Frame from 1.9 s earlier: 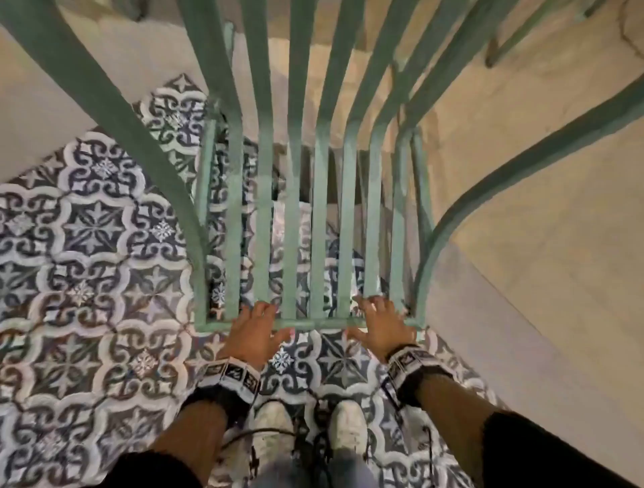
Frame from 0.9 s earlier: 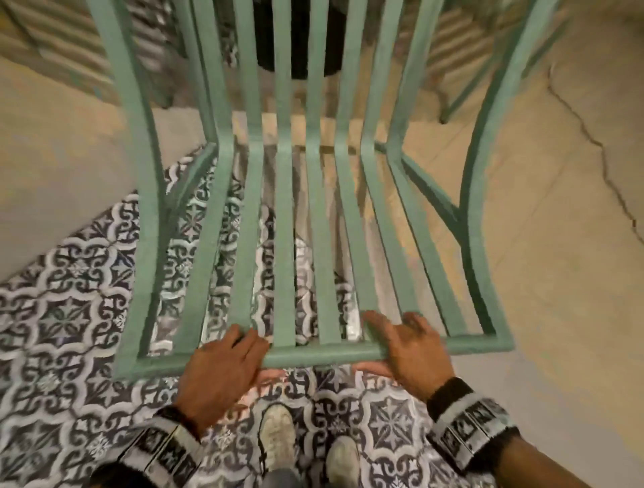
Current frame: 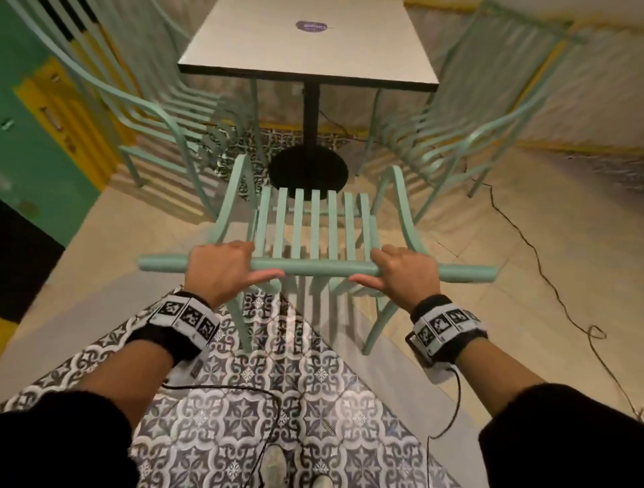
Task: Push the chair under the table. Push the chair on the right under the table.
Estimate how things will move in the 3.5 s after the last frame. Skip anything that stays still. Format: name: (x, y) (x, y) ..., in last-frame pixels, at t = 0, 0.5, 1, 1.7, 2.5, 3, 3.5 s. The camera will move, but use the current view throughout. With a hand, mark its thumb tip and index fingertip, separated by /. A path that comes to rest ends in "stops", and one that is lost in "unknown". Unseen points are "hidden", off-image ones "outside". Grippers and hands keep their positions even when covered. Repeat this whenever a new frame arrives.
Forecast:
green slatted metal armchair: (315, 241) (314, 165) (304, 106) (317, 98) (290, 204) stops
green slatted metal armchair: (458, 121) (458, 121) (458, 121) (458, 121) (458, 121) (484, 108) (492, 90)
left hand: (286, 275)/(243, 271) (297, 177)/(265, 185) (295, 108)/(267, 119) (305, 106)/(284, 111) (552, 89)/(532, 97) (516, 116)/(497, 123) (509, 116)/(488, 126)
right hand: (347, 274)/(379, 274) (348, 182)/(377, 196) (335, 110)/(360, 128) (360, 117)/(367, 107) (565, 83)/(560, 70) (521, 112)/(516, 106) (513, 114)/(520, 112)

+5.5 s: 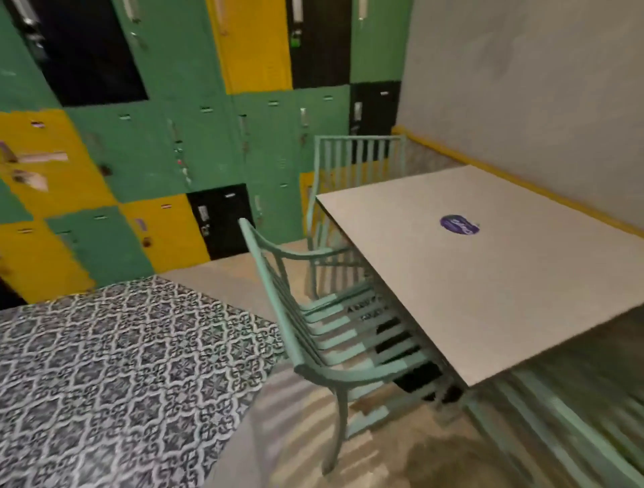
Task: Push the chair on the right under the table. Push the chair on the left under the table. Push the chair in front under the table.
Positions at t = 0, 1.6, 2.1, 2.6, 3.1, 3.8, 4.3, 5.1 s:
green slatted metal armchair: (347, 181) (347, 181) (339, 177) (349, 181) (369, 179) (363, 178) (361, 177) (356, 185)

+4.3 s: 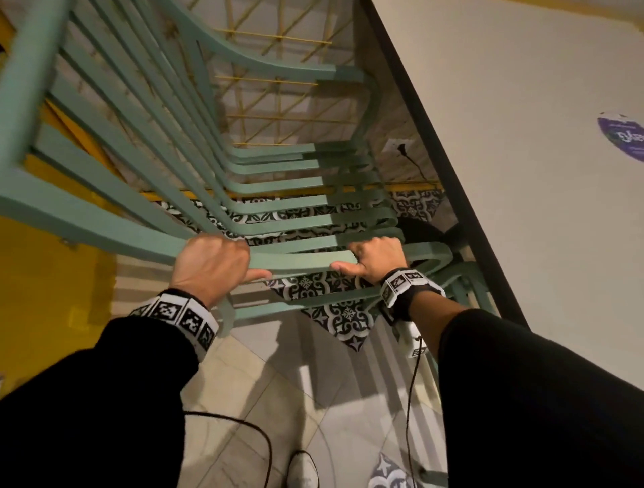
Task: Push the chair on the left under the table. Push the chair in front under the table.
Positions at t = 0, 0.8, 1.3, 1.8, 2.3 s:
green slatted metal armchair: (468, 290) (468, 290) hidden outside outside
green slatted metal armchair: (236, 191) (286, 227) stops

